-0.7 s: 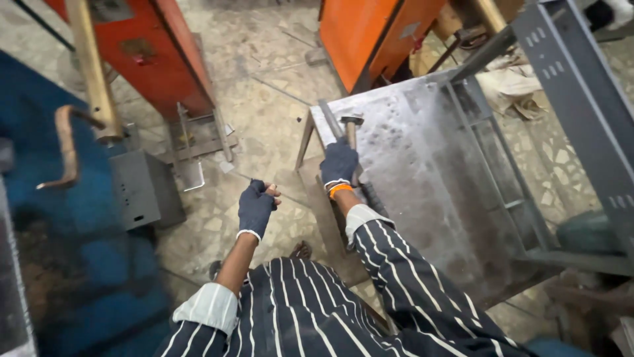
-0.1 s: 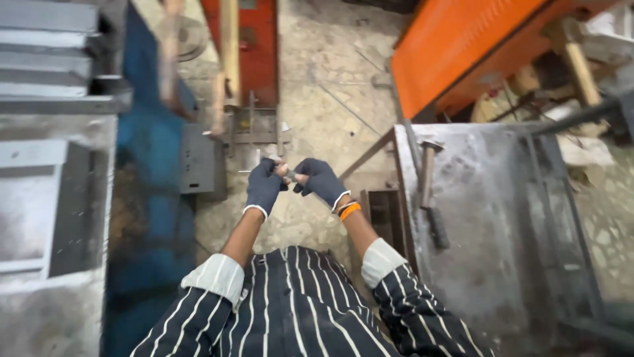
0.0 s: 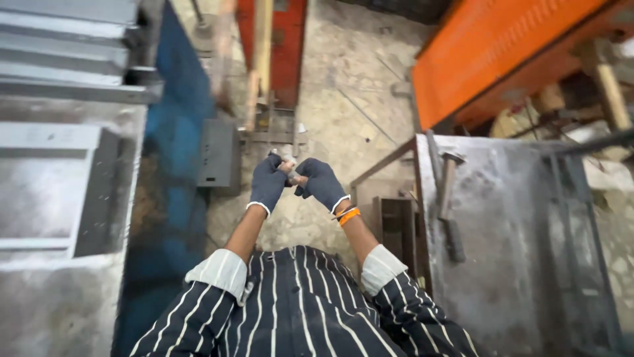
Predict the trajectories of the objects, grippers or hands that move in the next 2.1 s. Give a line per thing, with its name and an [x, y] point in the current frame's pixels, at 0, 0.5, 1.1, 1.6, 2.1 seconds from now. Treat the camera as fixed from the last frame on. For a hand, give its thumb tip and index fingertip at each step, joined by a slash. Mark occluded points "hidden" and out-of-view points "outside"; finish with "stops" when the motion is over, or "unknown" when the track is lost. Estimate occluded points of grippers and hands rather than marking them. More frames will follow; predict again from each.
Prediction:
gray rectangular metal frame: [50, 188] [50, 188] outside [54, 202] [234, 245]
small gray metal piece: [292, 176] [196, 179] hidden hidden hidden
left hand: [289, 163]/[288, 164] [196, 193]/[199, 190] [114, 184]/[109, 184] [219, 195]/[222, 191] [359, 221]/[355, 214]
right hand: [295, 179]/[297, 178] [213, 178]/[212, 165] [222, 197]/[225, 191] [257, 207]/[259, 202] [354, 198]/[338, 191]

